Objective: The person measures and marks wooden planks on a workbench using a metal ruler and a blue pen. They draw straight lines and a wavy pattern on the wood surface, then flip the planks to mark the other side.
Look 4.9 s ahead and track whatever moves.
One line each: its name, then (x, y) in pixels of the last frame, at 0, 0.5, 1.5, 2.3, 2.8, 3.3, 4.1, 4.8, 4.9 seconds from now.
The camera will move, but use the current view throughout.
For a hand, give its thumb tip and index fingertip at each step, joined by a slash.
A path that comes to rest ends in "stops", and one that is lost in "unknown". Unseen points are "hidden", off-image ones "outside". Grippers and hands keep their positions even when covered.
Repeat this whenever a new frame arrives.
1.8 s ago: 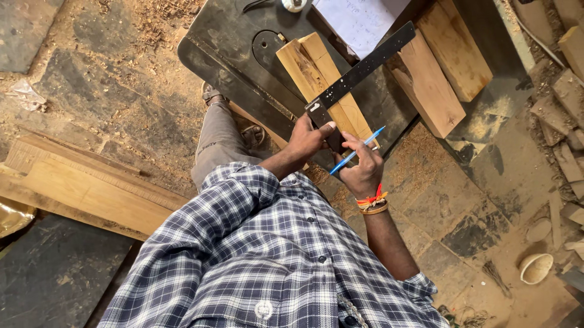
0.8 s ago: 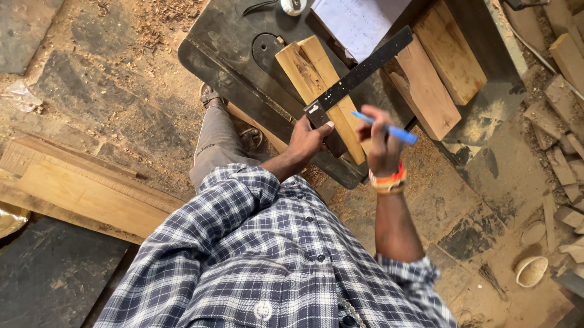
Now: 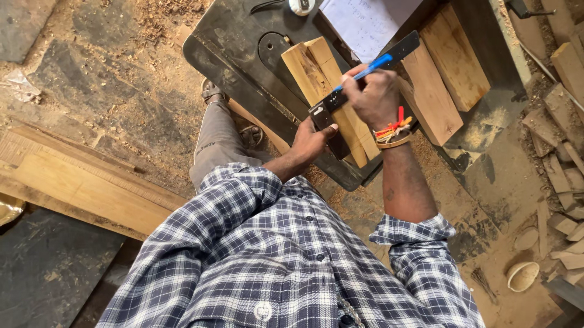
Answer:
blue pen: (363, 73) (378, 70) (347, 137) (349, 136) (356, 73) (339, 52) (342, 46) (379, 168) (378, 187)
black metal try square ruler: (354, 84) (355, 84) (344, 60) (345, 59) (345, 60) (344, 59) (345, 60) (370, 168) (371, 187)
left hand: (336, 126)/(332, 121) (336, 127)/(333, 123) (324, 103)/(320, 99) (322, 102)/(320, 98) (322, 102)/(319, 95) (323, 101)/(320, 94) (323, 102)/(319, 97) (332, 151)/(339, 137) (327, 134)/(342, 117)
right hand: (346, 76)/(345, 79) (365, 65)/(358, 69) (327, 142)/(337, 124) (328, 142)/(338, 126) (341, 72)/(332, 68) (324, 54)/(322, 56) (327, 48)/(326, 52) (363, 168)/(373, 159) (362, 184)/(374, 178)

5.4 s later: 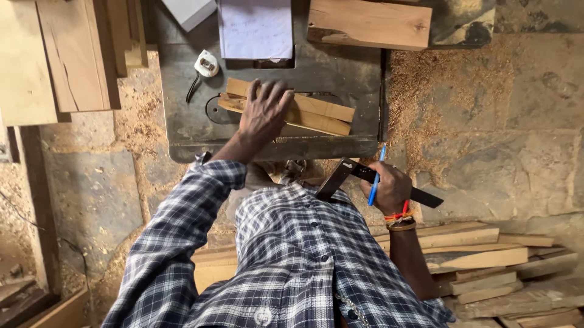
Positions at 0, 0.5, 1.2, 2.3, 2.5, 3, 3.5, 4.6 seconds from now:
blue pen: (377, 175) (368, 175) (370, 184) (370, 176) (373, 169) (357, 78) (376, 130) (392, 144)
black metal try square ruler: (374, 176) (369, 178) (373, 187) (372, 178) (372, 171) (331, 91) (295, 88) (312, 89)
wooden plank with one yellow and one pinkish face: (285, 115) (286, 99) (290, 81) (290, 110) (281, 109) stops
yellow-brown wooden plank: (291, 100) (297, 75) hidden (285, 121) stops
left hand: (279, 117)/(289, 91) (291, 100)/(297, 66) (282, 113)/(301, 56) (288, 134)/(294, 98) (290, 137)/(287, 96) (292, 131)/(295, 118) (290, 148)/(286, 132) (294, 146)/(296, 127)
right hand: (363, 175)/(370, 169) (354, 175)/(359, 172) (357, 184)/(362, 179) (356, 177)/(363, 172) (360, 171)/(366, 164) (333, 86)/(346, 75) (356, 124)/(364, 123) (385, 135)/(375, 126)

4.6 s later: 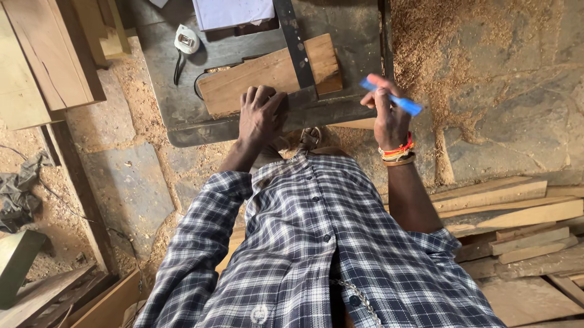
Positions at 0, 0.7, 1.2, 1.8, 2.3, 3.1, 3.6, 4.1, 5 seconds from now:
blue pen: (391, 97) (323, 53) (320, 24) (364, 107) (309, 92) (335, 82) (307, 90) stops
black metal try square ruler: (296, 47) (292, 40) (291, 41) (269, 77) (262, 57) (276, 48) (251, 69) (250, 66) (250, 62)
left hand: (286, 115)/(283, 93) (284, 108)/(283, 93) (283, 110)/(282, 94) (295, 125)/(289, 113) (297, 92)/(305, 94) (310, 85)/(315, 86) (280, 95)/(287, 96) stops
right hand: (380, 87)/(370, 78) (316, 47)/(310, 44) (310, 28)/(312, 40) (349, 100)/(346, 90) (303, 117)/(290, 90) (330, 100)/(316, 86) (304, 106)/(290, 97) (304, 107)/(292, 97) (302, 102)/(293, 93)

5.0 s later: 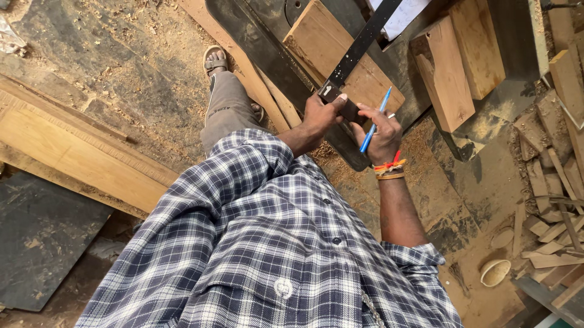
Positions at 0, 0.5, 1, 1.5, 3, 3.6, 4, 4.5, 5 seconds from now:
blue pen: (376, 120) (353, 73) (368, 46) (399, 55) (373, 197) (376, 175) (418, 159) (454, 159) (425, 182)
black metal try square ruler: (358, 49) (359, 49) (362, 48) (361, 43) (365, 194) (370, 177) (403, 162) (394, 69) (372, 66)
left hand: (343, 97)/(338, 97) (343, 98)/(340, 97) (344, 97)/(340, 97) (343, 97)/(341, 98) (377, 126)/(432, 104) (297, 68)/(338, 9) (372, 161)/(376, 142) (336, 111)/(354, 88) (315, 93)/(334, 80)
right hand: (356, 121)/(361, 109) (339, 72)/(333, 72) (353, 40)/(354, 49) (384, 45)/(381, 41) (358, 186)/(368, 193) (364, 166)/(368, 172) (400, 142)/(405, 158) (420, 147)/(437, 146) (406, 165)/(415, 170)

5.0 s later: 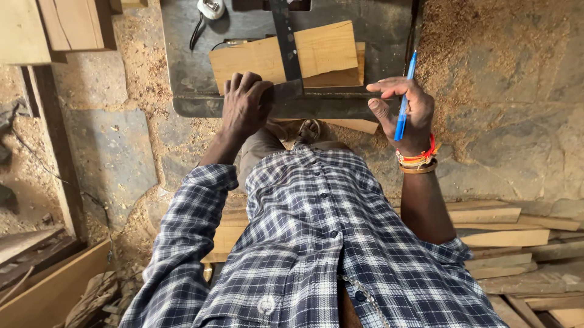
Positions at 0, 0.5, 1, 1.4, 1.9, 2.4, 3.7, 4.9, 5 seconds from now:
blue pen: (405, 96) (396, 87) (391, 76) (337, 51) (320, 72) (324, 83) (349, 39) (351, 58) (348, 55)
black metal try square ruler: (287, 44) (286, 44) (287, 43) (285, 43) (284, 42) (284, 38) (318, 28) (309, 32) (309, 31)
left hand: (269, 105)/(269, 85) (268, 105)/(269, 84) (269, 106)/(269, 83) (267, 104)/(268, 85) (268, 100)/(268, 85) (268, 101)/(268, 86) (300, 97)/(301, 79) (293, 94)/(294, 82) (292, 91)/(292, 82)
right hand: (367, 99)/(385, 93) (367, 89)/(376, 84) (381, 72)/(368, 66) (324, 44)/(320, 38) (309, 62)/(305, 71) (313, 75)/(309, 80) (342, 36)/(337, 30) (344, 50)/(339, 47) (341, 47)/(337, 44)

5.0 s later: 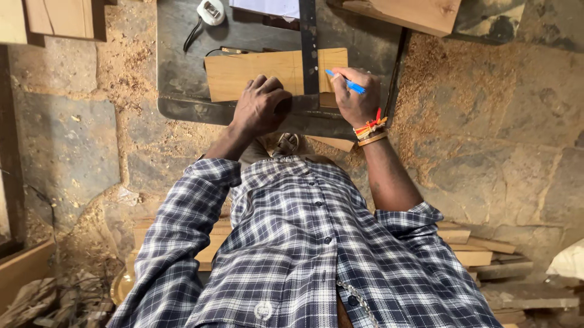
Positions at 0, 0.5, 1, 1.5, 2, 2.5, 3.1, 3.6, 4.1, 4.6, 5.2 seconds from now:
blue pen: (345, 81) (349, 76) (381, 75) (317, 101) (304, 98) (305, 95) (305, 94) (250, 72) (223, 38) (217, 1) (336, 109)
black metal try square ruler: (309, 53) (308, 54) (303, 54) (268, 62) (244, 59) (242, 60) (241, 55) (244, 47) (248, 52) (249, 49) (334, 115)
left hand: (286, 107)/(288, 98) (287, 106)/(286, 100) (290, 120)/(286, 102) (296, 109)/(302, 111) (271, 96)/(282, 98) (267, 95)/(276, 93) (267, 95)/(277, 95) (267, 94)/(275, 91) (269, 90)/(277, 89) (270, 93)/(278, 93) (302, 128)/(305, 123)
right hand: (340, 74)/(335, 70) (345, 68)/(336, 68) (367, 66)/(362, 55) (303, 126)/(299, 95) (297, 113)/(286, 102) (293, 112)/(290, 100) (292, 112)/(292, 101) (239, 81)/(237, 81) (214, 53)/(223, 53) (209, 20)/(215, 19) (321, 124)/(322, 104)

